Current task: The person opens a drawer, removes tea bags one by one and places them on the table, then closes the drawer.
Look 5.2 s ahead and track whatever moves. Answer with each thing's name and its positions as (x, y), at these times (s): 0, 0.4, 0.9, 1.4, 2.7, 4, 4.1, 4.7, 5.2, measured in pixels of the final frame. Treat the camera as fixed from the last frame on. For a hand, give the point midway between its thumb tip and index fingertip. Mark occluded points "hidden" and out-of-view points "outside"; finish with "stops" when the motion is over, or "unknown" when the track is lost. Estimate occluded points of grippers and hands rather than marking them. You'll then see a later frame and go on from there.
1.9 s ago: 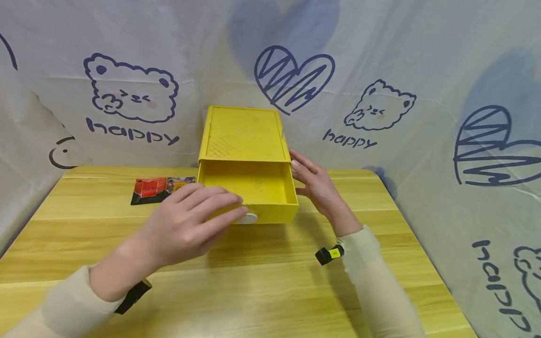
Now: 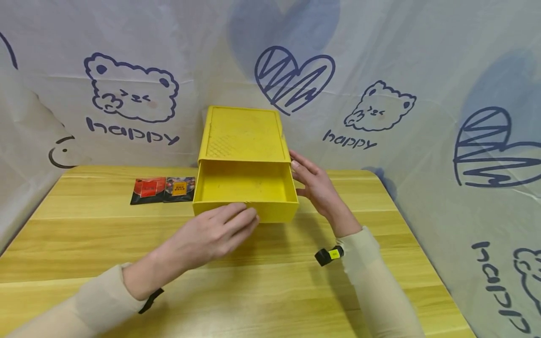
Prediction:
yellow drawer with white handle: (246, 194) (246, 192) (246, 188) (246, 180) (253, 174) (245, 172) stops
left hand: (249, 217) (250, 213) (249, 207) (250, 196) (249, 177) (253, 198) (253, 199) (249, 196) (247, 195)

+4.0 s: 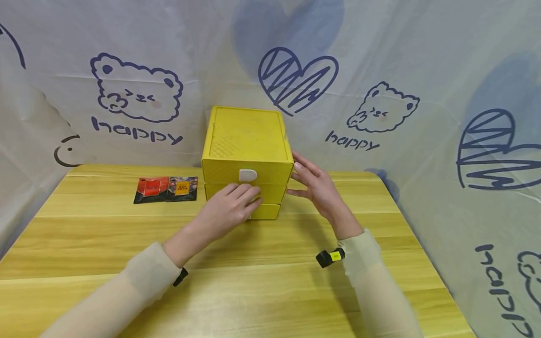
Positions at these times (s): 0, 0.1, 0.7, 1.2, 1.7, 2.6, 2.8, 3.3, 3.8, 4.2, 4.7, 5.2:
yellow drawer with white handle: (264, 195) (264, 195) (260, 195) (260, 195) (258, 197) (249, 200) (247, 202) (247, 209) (247, 215) stops
left hand: (256, 198) (256, 199) (251, 196) (250, 195) (249, 196) (250, 207) (252, 211) (251, 222) (252, 235) (252, 239) (253, 240) (253, 222)

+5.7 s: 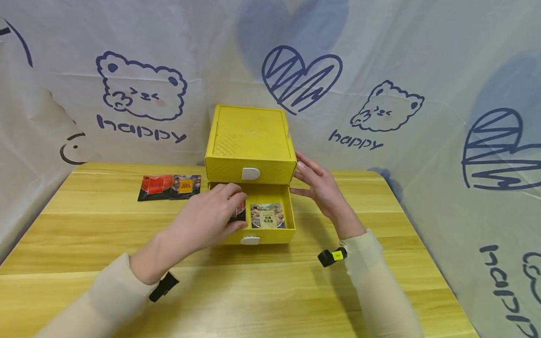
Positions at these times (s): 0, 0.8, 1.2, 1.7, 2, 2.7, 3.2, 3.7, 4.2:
red and black tea bag: (238, 214) (240, 213) (238, 211) (237, 212) (237, 212) (235, 214) (236, 214) (234, 213) (228, 205)
left hand: (246, 209) (242, 214) (238, 211) (235, 212) (235, 213) (234, 211) (242, 213) (241, 203) (233, 195)

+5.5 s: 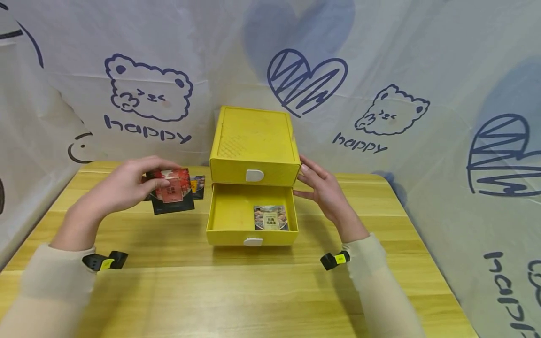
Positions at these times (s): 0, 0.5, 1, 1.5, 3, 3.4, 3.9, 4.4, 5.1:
red and black tea bag: (172, 191) (158, 201) (153, 210) (154, 214) stops
left hand: (178, 177) (166, 187) (163, 197) (163, 199) (161, 202) (161, 200) (170, 181) (180, 165) (231, 181)

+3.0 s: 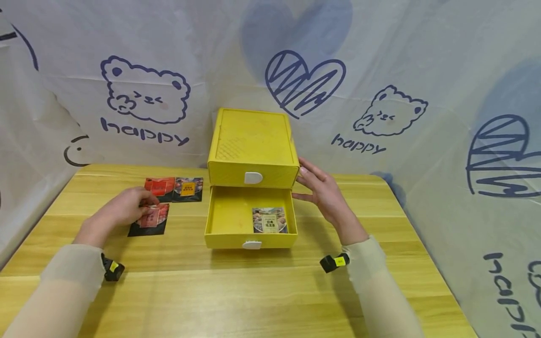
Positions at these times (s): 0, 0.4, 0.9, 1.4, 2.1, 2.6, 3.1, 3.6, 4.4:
left hand: (159, 205) (159, 203) (168, 184) (177, 167) (229, 183) (256, 199) (265, 211) (266, 216) (266, 218)

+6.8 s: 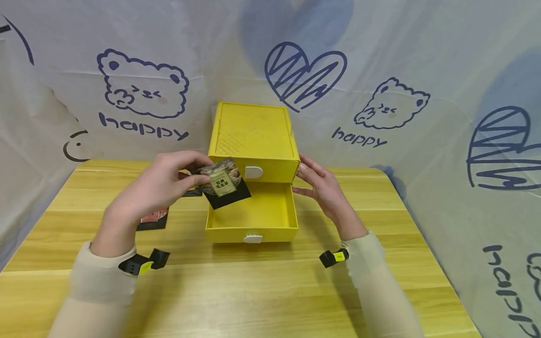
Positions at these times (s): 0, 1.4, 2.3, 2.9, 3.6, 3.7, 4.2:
tea bag with cream label: (223, 183) (181, 198) (186, 213) stops
left hand: (214, 177) (180, 185) (188, 198) stops

